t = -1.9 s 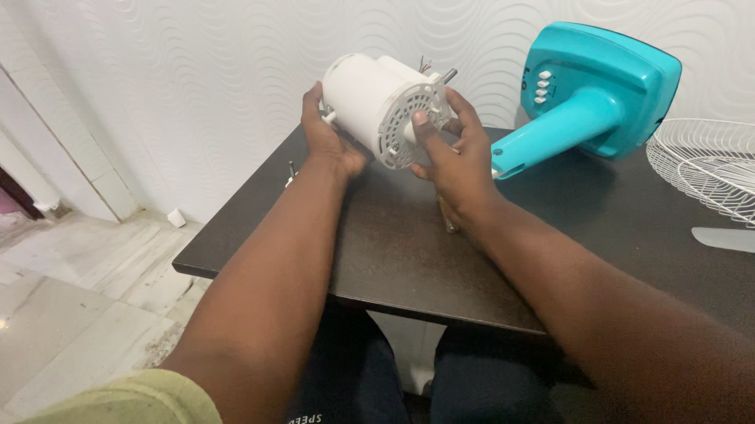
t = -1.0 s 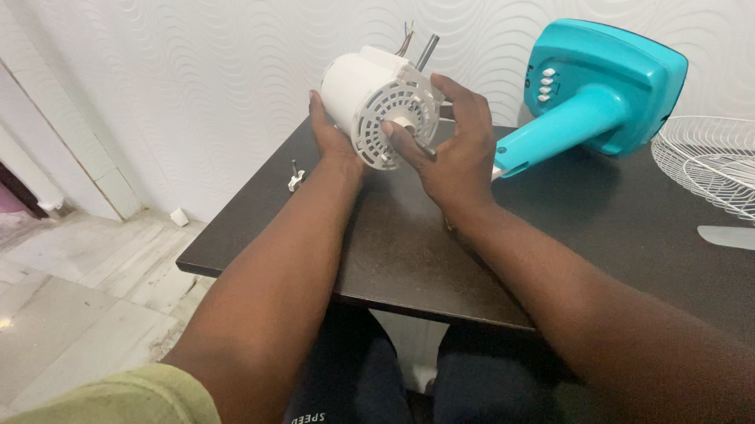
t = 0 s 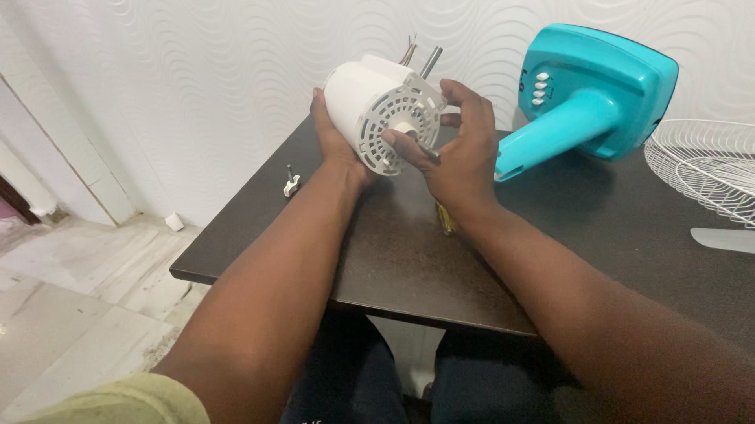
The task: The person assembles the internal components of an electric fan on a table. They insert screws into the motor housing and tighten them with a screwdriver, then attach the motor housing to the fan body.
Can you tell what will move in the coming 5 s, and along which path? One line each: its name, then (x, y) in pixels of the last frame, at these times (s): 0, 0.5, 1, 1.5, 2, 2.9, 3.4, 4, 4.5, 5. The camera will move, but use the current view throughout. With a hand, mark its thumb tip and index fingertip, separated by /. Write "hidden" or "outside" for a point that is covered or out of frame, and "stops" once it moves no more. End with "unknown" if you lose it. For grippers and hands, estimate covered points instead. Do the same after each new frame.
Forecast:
white fan motor housing: (383, 113) (389, 119) (387, 121) (394, 121) (394, 120) (391, 128) stops
left hand: (314, 95)/(377, 79) (327, 88)/(391, 78) (325, 92)/(385, 86) (338, 87)/(404, 85) (338, 86)/(407, 88) (342, 78)/(409, 98) (357, 85)/(409, 103) (367, 87)/(414, 106) (369, 88)/(416, 110) (352, 81)/(410, 104)
right hand: (384, 137)/(446, 83) (382, 166)/(425, 82) (383, 166)/(425, 93) (384, 158)/(436, 93) (383, 154)/(427, 80) (401, 144)/(428, 81) (433, 122)/(426, 88) (436, 118)/(426, 95) (439, 116)/(434, 96) (436, 109)/(427, 92)

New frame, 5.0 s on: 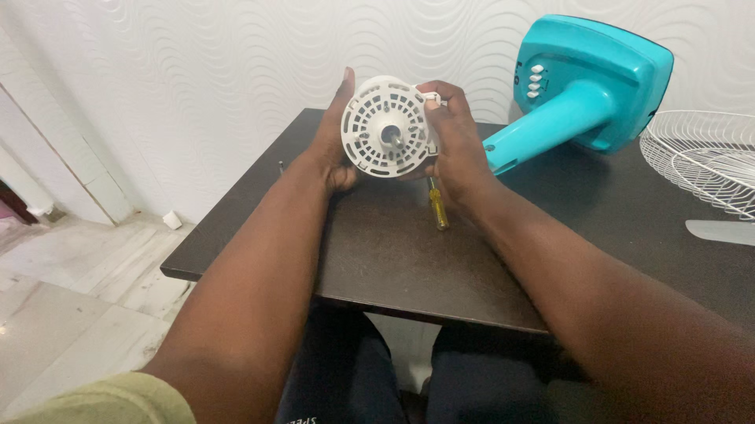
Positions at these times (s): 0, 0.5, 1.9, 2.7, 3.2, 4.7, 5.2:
white fan motor housing: (388, 126) (390, 125) (373, 114) (372, 113) (370, 113) (412, 99) (405, 96)
left hand: (345, 77)/(404, 100) (358, 80)/(407, 102) (348, 84)/(397, 91) (349, 84)/(396, 97) (345, 79)/(397, 90) (422, 116)/(373, 79) (420, 102)/(367, 51)
right hand: (430, 104)/(421, 87) (431, 103)/(424, 85) (399, 145)/(424, 105) (409, 131)/(410, 121) (405, 129)/(414, 116) (438, 99)/(449, 88) (430, 103)/(438, 96)

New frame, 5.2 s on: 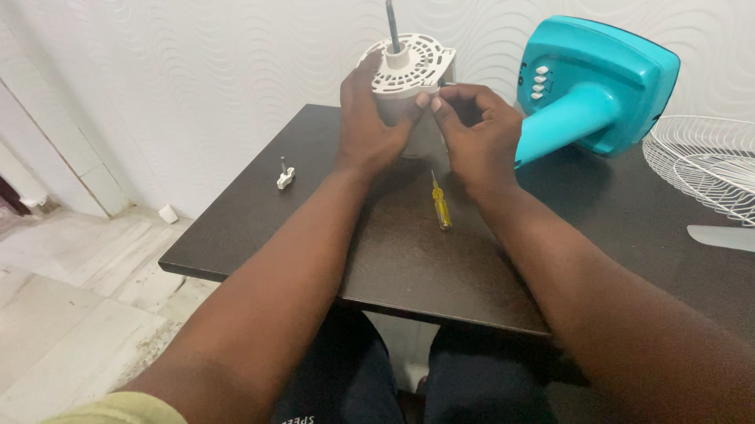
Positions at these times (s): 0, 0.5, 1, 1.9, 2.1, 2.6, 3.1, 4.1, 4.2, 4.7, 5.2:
white fan motor housing: (410, 93) (409, 95) (410, 95) (421, 95) (423, 96) (425, 96) (427, 97) (423, 106) (427, 103) (422, 103) (420, 103)
left hand: (425, 100)/(373, 47) (428, 100)/(376, 61) (428, 109)/(377, 65) (441, 116)/(390, 60) (445, 117)/(389, 60) (441, 124)/(370, 61) (441, 130)/(384, 59) (381, 80)/(389, 79) (385, 81)/(381, 81) (379, 75)/(379, 88) (378, 77)/(374, 87)
right hand: (435, 101)/(444, 94) (429, 98)/(436, 97) (435, 103)/(454, 93) (455, 97)/(448, 95) (458, 96)/(453, 92) (438, 108)/(466, 92) (431, 110)/(465, 96) (421, 113)/(461, 98) (423, 111)/(461, 97) (414, 114)/(454, 99) (407, 117)/(455, 101)

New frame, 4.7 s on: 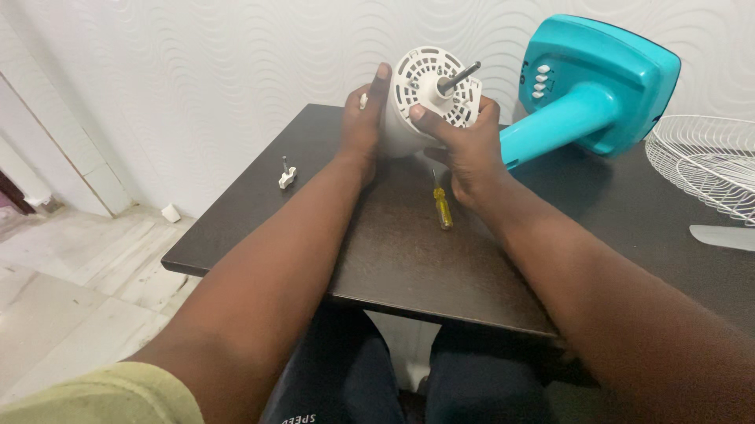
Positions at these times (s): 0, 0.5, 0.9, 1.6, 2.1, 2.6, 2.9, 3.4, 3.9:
white fan motor housing: (425, 101) (423, 101) (421, 105) (420, 109) (416, 111) (407, 110) (403, 113) (399, 120) (394, 120)
left hand: (381, 73)/(382, 87) (380, 75)/(376, 85) (380, 76)/(374, 85) (391, 75)/(392, 85) (393, 91)/(391, 79) (384, 83)/(376, 77) (387, 85)/(372, 76) (382, 81)/(362, 85) (383, 88)/(359, 85)
right hand: (416, 112)/(457, 97) (410, 115)/(458, 99) (417, 111)/(456, 99) (413, 110)/(452, 98) (404, 121)/(450, 99) (403, 129)/(440, 102) (402, 134)/(429, 102) (411, 147)/(454, 93) (417, 140)/(443, 86)

